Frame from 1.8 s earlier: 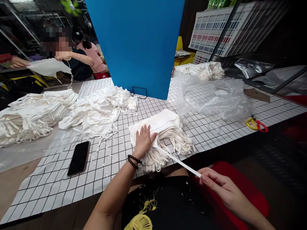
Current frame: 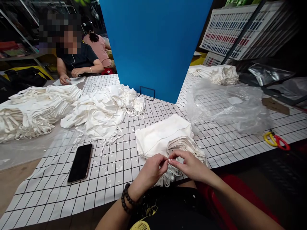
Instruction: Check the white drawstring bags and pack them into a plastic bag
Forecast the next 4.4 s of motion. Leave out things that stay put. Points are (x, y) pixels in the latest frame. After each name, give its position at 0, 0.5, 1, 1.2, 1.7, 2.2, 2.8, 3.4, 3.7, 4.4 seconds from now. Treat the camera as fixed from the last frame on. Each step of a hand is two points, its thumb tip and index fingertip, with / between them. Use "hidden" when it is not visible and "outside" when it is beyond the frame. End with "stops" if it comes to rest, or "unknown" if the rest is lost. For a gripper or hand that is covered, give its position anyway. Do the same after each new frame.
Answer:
white drawstring bag: (162, 135) (163, 131) (161, 130) (161, 130) (161, 130) (164, 131) (168, 134) (172, 133) (176, 134) (176, 130)
left hand: (168, 162)/(170, 165) (157, 144)/(159, 137) (157, 142)/(159, 140) (157, 142)/(159, 141) (157, 142)/(159, 141) (154, 144)/(159, 139) (197, 142)/(201, 140) (194, 140)/(196, 141) (194, 140)/(196, 141) (200, 137)/(202, 141)
right hand: (171, 161)/(170, 161) (163, 141)/(165, 143) (161, 138)/(161, 140) (160, 138)/(160, 140) (160, 140)/(161, 142) (184, 170)/(178, 169) (201, 143)/(198, 141) (267, 175)/(261, 174) (276, 150)/(277, 148) (203, 140)/(201, 143)

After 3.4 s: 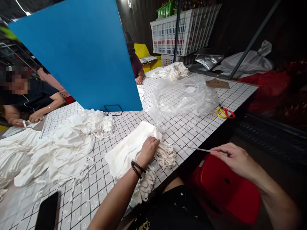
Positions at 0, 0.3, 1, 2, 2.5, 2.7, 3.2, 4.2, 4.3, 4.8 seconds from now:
white drawstring bag: (133, 147) (133, 148) (128, 146) (125, 146) (124, 147) (124, 146) (124, 146) (125, 146) (124, 147) (121, 152)
left hand: (158, 143)/(161, 143) (159, 143)/(161, 143) (152, 143)/(158, 144) (143, 140)/(143, 137) (142, 138)/(144, 140) (142, 139)/(144, 141) (142, 138)/(143, 141) (143, 142)/(145, 142) (143, 143)/(146, 142) (111, 178)/(116, 173)
right hand: (213, 153)/(212, 152) (205, 131)/(208, 128) (155, 144)/(157, 146) (149, 137)/(150, 138) (145, 136)/(146, 136) (145, 136)/(145, 137) (145, 135)/(144, 136) (158, 149)/(159, 152) (161, 153)/(162, 154) (79, 161)/(79, 159)

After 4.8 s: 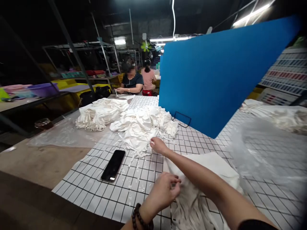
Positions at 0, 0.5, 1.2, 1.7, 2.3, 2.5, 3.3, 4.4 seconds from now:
white drawstring bag: (150, 136) (147, 144) (159, 156) (167, 175) (170, 177) (171, 177) (154, 144) (136, 161)
left hand: (180, 186)/(184, 186) (139, 152)/(148, 154) (147, 163)/(150, 164) (151, 180)/(151, 186) (182, 227)/(179, 225) (185, 228)/(183, 225) (119, 154)/(116, 152) (146, 98)/(143, 93)
right hand: (151, 143)/(150, 141) (158, 149)/(159, 151) (154, 176)/(154, 170) (155, 154)/(144, 157) (171, 155)/(171, 155) (162, 154)/(162, 150) (192, 119)/(197, 114) outside/(151, 161)

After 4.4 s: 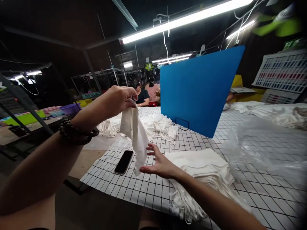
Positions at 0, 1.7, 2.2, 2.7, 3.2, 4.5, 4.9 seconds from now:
white drawstring bag: (136, 133) (251, 209) (193, 164) (191, 164) (196, 157) (197, 160) (195, 159)
left hand: (138, 103)/(138, 102) (173, 178)/(169, 173) (169, 150)/(168, 148) (168, 148)/(167, 146) (186, 159)/(187, 154) unknown
right hand: (143, 172)/(148, 144) outside (213, 147)/(214, 149) (209, 147)/(211, 148) (202, 173)/(202, 179) outside (201, 185)/(200, 193)

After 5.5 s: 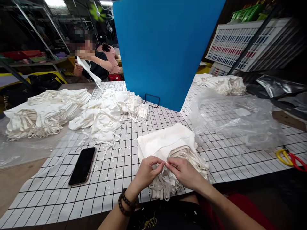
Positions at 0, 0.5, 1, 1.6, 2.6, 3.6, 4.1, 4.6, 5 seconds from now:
white drawstring bag: (166, 141) (166, 139) (164, 137) (163, 138) (164, 138) (175, 143) (177, 143) (173, 140) (171, 140)
left hand: (164, 164)/(166, 166) (158, 151)/(160, 145) (158, 150)/(160, 147) (157, 151)/(160, 148) (183, 151)/(189, 141) (195, 159)/(198, 149) (203, 158)/(205, 149) (204, 168)/(204, 166) (198, 165)/(195, 169)
right hand: (167, 163)/(172, 171) (163, 151)/(164, 155) (161, 150)/(163, 152) (161, 150)/(164, 152) (196, 151)/(197, 153) (294, 212)/(271, 193) (255, 171)/(240, 170) (204, 165)/(205, 171) (202, 167)/(201, 168)

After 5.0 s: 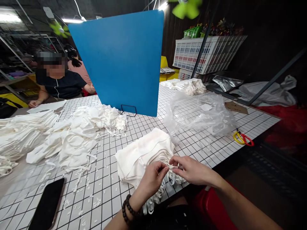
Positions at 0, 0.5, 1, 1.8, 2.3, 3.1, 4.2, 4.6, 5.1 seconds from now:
white drawstring bag: (144, 149) (139, 148) (138, 147) (138, 147) (141, 147) (149, 152) stops
white drawstring bag: hidden hidden hidden hidden hidden hidden (117, 115) (110, 104) (127, 142)
left hand: (169, 168)/(169, 172) (157, 145)/(157, 144) (155, 144)/(157, 146) (155, 145)/(158, 145) (154, 145)/(156, 140) (151, 157)/(144, 144) unknown
right hand: (173, 169)/(173, 169) (164, 144)/(166, 145) (159, 142)/(162, 143) (159, 143)/(161, 145) (171, 148)/(169, 148) (151, 158)/(152, 140) (115, 108)/(116, 108) (103, 85)/(111, 82) (139, 129)/(141, 124)

